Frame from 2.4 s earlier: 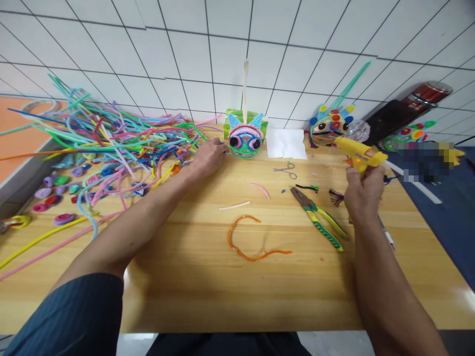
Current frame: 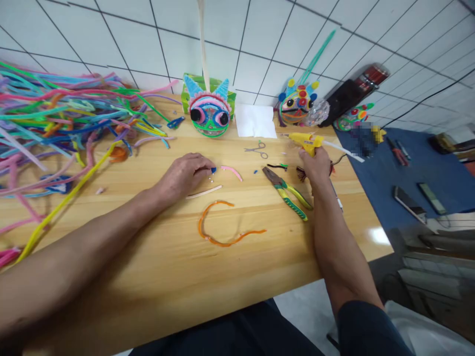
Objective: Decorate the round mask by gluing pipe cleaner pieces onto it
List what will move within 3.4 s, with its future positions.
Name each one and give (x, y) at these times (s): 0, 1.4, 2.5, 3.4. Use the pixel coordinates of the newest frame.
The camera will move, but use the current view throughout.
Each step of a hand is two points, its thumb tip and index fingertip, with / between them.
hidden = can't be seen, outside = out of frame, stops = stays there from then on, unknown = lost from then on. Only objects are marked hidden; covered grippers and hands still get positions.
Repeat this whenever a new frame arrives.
yellow hot glue gun: (308, 141) (295, 144) stops
short pink pipe cleaner piece: (234, 171) (237, 167) (211, 165) hidden
right hand: (299, 151)/(302, 148) (242, 169)/(237, 166) (213, 168)/(211, 171) (215, 175)/(215, 179)

